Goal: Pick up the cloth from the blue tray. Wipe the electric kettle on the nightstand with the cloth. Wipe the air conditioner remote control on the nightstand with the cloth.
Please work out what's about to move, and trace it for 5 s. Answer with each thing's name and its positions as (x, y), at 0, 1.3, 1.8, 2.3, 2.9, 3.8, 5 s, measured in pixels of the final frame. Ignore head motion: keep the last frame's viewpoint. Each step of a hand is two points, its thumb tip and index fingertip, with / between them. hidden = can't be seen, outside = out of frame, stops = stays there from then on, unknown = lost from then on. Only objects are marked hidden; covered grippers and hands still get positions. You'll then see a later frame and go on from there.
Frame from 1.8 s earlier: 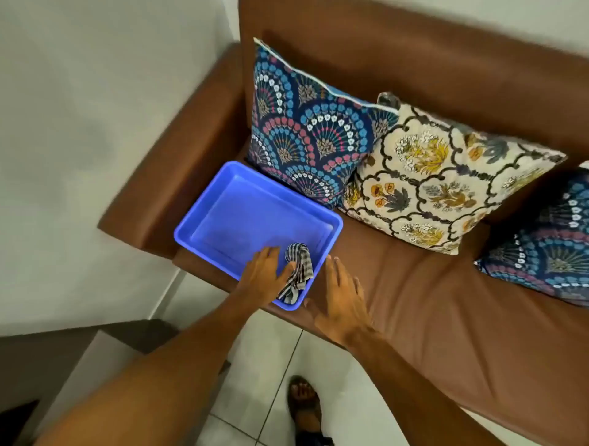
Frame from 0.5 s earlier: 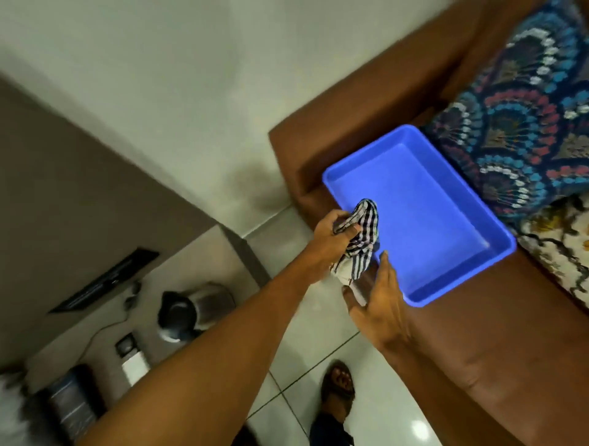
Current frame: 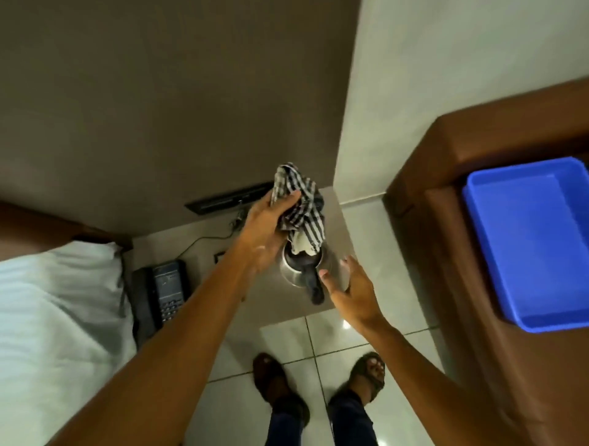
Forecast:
black and white checkered cloth: (300, 208) (259, 254) (255, 276) (251, 250) (244, 265) (185, 270) (166, 262)
steel electric kettle: (302, 265) (314, 254) (301, 264) (301, 265) (301, 251) (299, 261) (299, 261)
white air conditioner remote: (221, 260) (221, 260) (221, 260) (221, 260) (221, 260) (221, 260) (210, 280)
left hand: (299, 197)/(300, 189) (268, 274)/(269, 247) (261, 300)/(261, 278) (252, 272)/(256, 255) (243, 284)/(247, 267) (191, 289)/(190, 267) (173, 280)/(176, 258)
right hand: (320, 275)/(341, 257) (335, 260)/(325, 265) (331, 266)/(322, 272) (332, 267)/(322, 272) (320, 250)/(312, 260) (344, 294)/(335, 300) (201, 283)/(214, 272)

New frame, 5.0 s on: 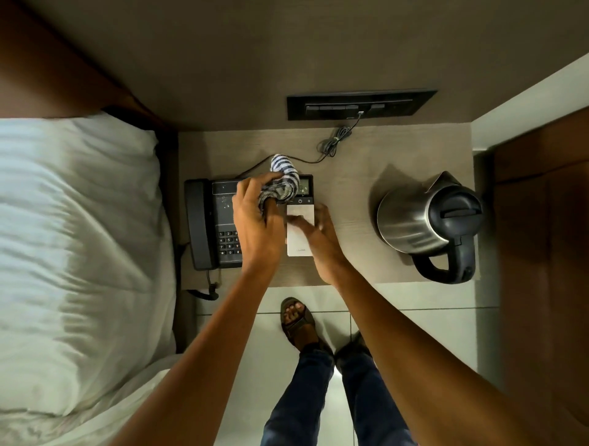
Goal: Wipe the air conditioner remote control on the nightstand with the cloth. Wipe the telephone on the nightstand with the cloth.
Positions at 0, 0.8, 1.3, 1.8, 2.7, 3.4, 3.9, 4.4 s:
black and white checkered cloth: (280, 183) (306, 169) (313, 172) (319, 267) (292, 255) (280, 253) (227, 201) (233, 224)
white air conditioner remote: (300, 216) (307, 219) (317, 219) (316, 208) (317, 220) (309, 221) stops
left hand: (270, 210)/(278, 178) (299, 177)/(309, 154) (305, 179)/(313, 166) (318, 266)/(322, 263) (287, 256)/(292, 248) (271, 256)/(277, 247) (227, 216)/(227, 200) (241, 247)/(235, 222)
right hand: (289, 219)/(300, 205) (319, 200)/(291, 198) (323, 201)/(293, 199) (331, 194)/(293, 212) (334, 207)/(301, 220) (309, 218)/(316, 218) (273, 230)/(280, 209) (251, 223)/(255, 201)

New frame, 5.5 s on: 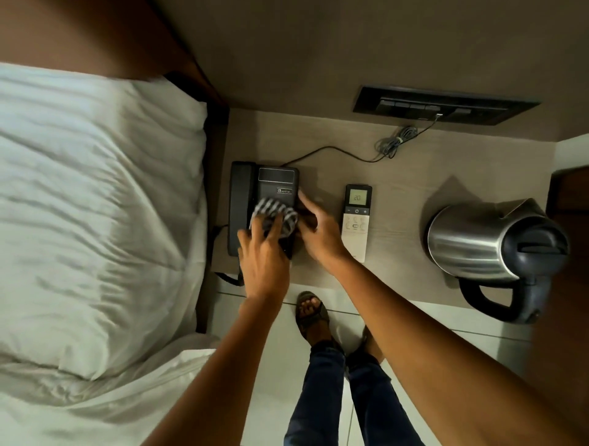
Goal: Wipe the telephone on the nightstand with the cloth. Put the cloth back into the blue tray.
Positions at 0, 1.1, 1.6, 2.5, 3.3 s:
black and white checkered cloth: (275, 217) (282, 274) (390, 191) outside outside
left hand: (279, 250)/(278, 215) (275, 287)/(280, 266) (384, 169)/(385, 155) outside outside
right hand: (293, 218)/(299, 192) (308, 219)/(301, 194) (433, 160)/(386, 170) outside outside

